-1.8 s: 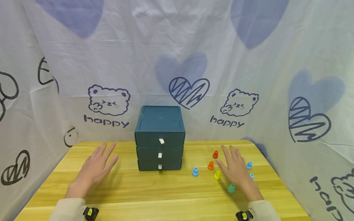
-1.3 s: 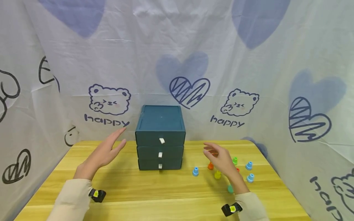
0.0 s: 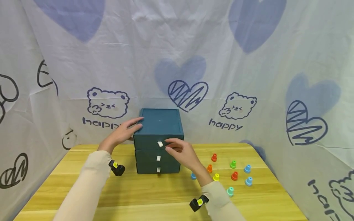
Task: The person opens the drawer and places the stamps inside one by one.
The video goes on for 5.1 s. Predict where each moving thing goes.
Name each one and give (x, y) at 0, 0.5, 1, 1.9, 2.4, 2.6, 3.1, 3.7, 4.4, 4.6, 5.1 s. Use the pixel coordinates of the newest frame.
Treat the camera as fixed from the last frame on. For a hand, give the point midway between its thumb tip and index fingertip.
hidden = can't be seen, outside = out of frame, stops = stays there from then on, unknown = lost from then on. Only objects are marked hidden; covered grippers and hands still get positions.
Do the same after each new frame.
teal drawer with white pull tab: (159, 142) (159, 142) (158, 143) (158, 149) (158, 153) (158, 155) (158, 159) (157, 162) stops
right hand: (165, 143) (160, 142) (158, 143) (157, 150) (158, 157) (158, 160) (158, 164) (157, 168) (166, 169) (178, 169) (191, 163)

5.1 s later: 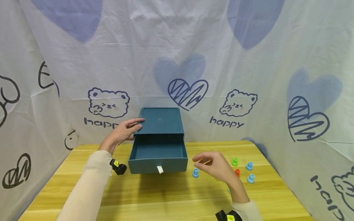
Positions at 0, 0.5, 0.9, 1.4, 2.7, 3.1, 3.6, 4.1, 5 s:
small blue stamp: (196, 174) (196, 174) (196, 174) (196, 174) (195, 175) (195, 174) (194, 172) (196, 164) (198, 142)
right hand: (192, 161) (194, 162) (195, 165) (194, 166) (193, 169) (192, 170) (193, 167) (194, 160) (196, 140)

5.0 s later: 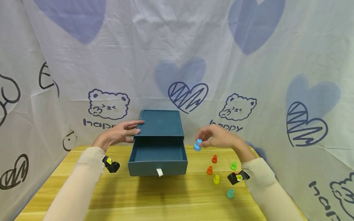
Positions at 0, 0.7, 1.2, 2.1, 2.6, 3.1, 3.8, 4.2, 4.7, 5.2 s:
small blue stamp: (198, 145) (179, 140) (171, 144) (156, 147) (150, 151) (149, 155) stops
right hand: (196, 143) (177, 138) (169, 140) (154, 144) (149, 147) (148, 151) (152, 144) (161, 144) (180, 143) (198, 153)

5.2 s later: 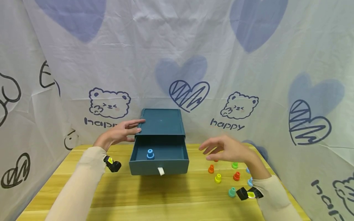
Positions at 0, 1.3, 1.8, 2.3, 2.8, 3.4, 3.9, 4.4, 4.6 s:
small mint green stamp: (232, 193) (232, 193) (232, 193) (232, 193) (231, 192) (231, 190) (226, 180) (220, 167) (215, 164)
right hand: (200, 152) (227, 178) (228, 181) (227, 183) (227, 185) (226, 183) (222, 173) (216, 162) (211, 159)

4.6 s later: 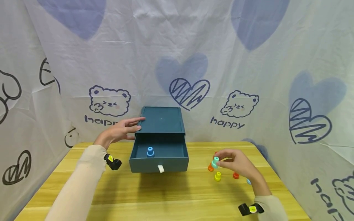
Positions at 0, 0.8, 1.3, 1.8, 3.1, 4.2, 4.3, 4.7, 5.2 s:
small mint green stamp: (215, 163) (205, 153) (200, 149) (195, 145) (175, 149) (169, 154) stops
right hand: (211, 158) (203, 149) (197, 146) (193, 142) (174, 146) (168, 146) (169, 145) (171, 142) (175, 144)

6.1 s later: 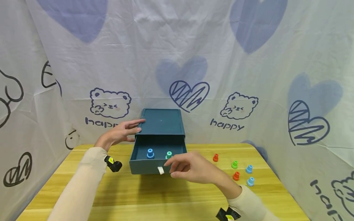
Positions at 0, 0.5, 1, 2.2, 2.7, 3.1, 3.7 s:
teal drawer with white pull tab: (159, 161) (159, 161) (159, 159) (159, 154) (159, 152) (159, 150) (159, 144)
right hand: (168, 168) (162, 172) (160, 167) (160, 160) (160, 156) (160, 153) (160, 147)

